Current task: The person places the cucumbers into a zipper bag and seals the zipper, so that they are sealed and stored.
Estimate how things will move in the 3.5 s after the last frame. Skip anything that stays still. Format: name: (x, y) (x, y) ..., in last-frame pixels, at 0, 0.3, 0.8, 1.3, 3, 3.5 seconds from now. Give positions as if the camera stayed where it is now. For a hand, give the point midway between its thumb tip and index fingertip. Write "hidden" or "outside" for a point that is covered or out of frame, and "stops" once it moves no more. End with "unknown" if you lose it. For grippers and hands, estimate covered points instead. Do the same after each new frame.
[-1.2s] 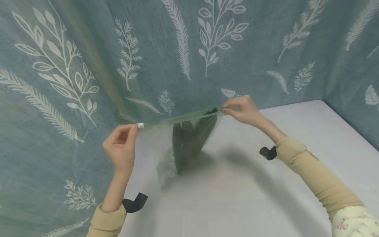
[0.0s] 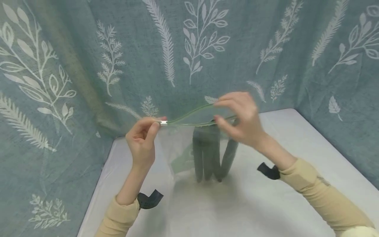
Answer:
clear zipper bag with cucumbers: (203, 146) (203, 151) (201, 153) (195, 153) (191, 153) hidden
left hand: (153, 122) (156, 123) (155, 127) (144, 127) (168, 161) unknown
right hand: (205, 109) (156, 127) (166, 128) (195, 118) (207, 150) unknown

